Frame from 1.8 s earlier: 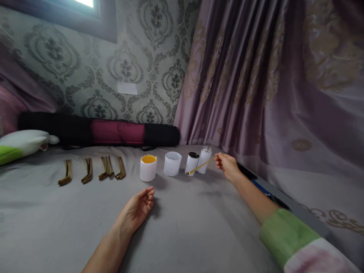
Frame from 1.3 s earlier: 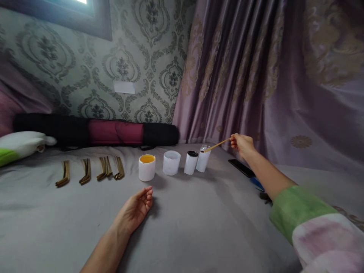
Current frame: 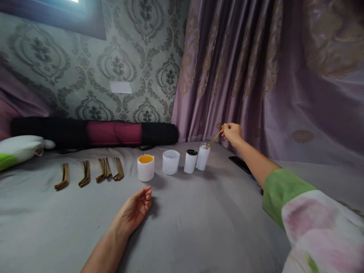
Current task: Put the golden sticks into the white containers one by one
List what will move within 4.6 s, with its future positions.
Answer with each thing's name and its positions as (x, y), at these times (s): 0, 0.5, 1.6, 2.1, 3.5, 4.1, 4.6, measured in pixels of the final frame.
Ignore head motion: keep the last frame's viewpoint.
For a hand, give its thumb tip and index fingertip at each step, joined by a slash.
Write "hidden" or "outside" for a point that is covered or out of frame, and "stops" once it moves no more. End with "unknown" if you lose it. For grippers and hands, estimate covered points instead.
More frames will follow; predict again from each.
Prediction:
golden stick with bent end: (215, 137) (209, 142) (207, 146) (207, 146) hidden hidden hidden
right hand: (223, 125)/(221, 128) (213, 131)/(212, 133) (209, 139)/(208, 142) (209, 140)/(208, 143) (219, 137)/(217, 139) (201, 151)/(200, 154) (175, 170)/(174, 175)

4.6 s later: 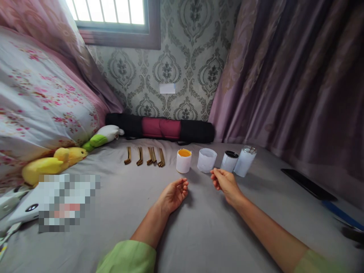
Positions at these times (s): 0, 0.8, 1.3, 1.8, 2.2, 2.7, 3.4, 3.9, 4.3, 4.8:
left hand: (184, 180)/(186, 180) (183, 177)/(183, 177) (175, 171)/(174, 170) (166, 169)/(165, 168) (162, 165)/(163, 165) (163, 164)/(163, 164) (164, 165)/(164, 164) (163, 163)/(164, 163) stops
right hand: (214, 169)/(211, 174) (203, 177)/(200, 182) stops

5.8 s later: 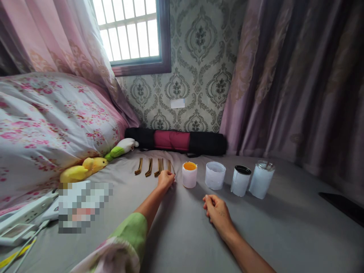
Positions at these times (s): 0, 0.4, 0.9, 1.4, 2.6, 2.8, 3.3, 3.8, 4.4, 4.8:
golden stick with bent end: (173, 170) (174, 172) (176, 178) (179, 185) (184, 176) (187, 173) (199, 175) (211, 183) (212, 188) (211, 193)
left hand: (174, 175)/(174, 177) (176, 179)/(176, 178) (181, 187)/(179, 184) (187, 192)/(187, 189) (191, 196)/(194, 192) (192, 198)/(197, 194) (194, 202)/(200, 205) (195, 208)/(202, 209) (194, 210)/(200, 213) (193, 208)/(199, 209)

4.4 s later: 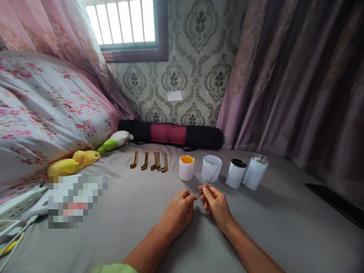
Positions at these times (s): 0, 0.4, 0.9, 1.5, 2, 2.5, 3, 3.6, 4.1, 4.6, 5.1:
golden stick with bent end: (209, 180) (209, 185) (210, 185) (214, 183) (213, 184) (212, 183) (210, 185) (207, 188) stops
left hand: (192, 201)/(198, 204) (191, 200)/(197, 201) (190, 199)/(197, 200) (192, 191)/(195, 195) (193, 191)/(196, 195) (194, 195)/(196, 195) (192, 195)/(194, 195) (191, 195)/(192, 195) (191, 194)/(192, 195) stops
right hand: (203, 187)/(199, 189) (205, 186)/(200, 189) (205, 187)/(201, 189) (207, 185)/(203, 187) (206, 186)/(202, 188) (205, 187)/(201, 188) (207, 186)/(204, 187) (221, 180)/(217, 181) (229, 178)/(225, 179) stops

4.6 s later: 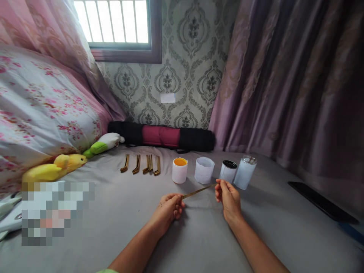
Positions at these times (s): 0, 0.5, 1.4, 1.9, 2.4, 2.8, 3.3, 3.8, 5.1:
golden stick with bent end: (200, 190) (199, 190) (204, 191) (240, 182) (271, 151) (277, 139) (275, 139) (268, 141) (253, 154)
left hand: (184, 195)/(183, 197) (184, 194)/(183, 197) (180, 195)/(182, 195) (178, 194)/(179, 192) (174, 195)/(177, 191) stops
right hand: (221, 180)/(218, 181) (221, 180)/(218, 182) (227, 178)/(224, 181) (263, 168)/(260, 172) (301, 129)/(296, 137) (302, 116)/(295, 123) (294, 117)/(288, 124) (283, 122)/(276, 127) (253, 142)/(251, 145)

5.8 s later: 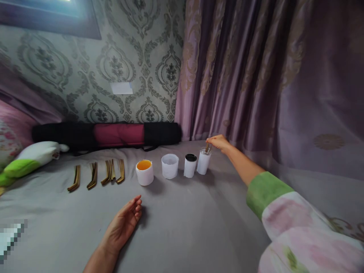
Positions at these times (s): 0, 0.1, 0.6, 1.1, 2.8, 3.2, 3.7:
right hand: (207, 139)/(206, 142) (207, 140)/(206, 142) (206, 144)/(206, 145) (206, 144)/(206, 145) (217, 150)/(214, 151) (185, 174)/(184, 176) (165, 181)/(164, 190)

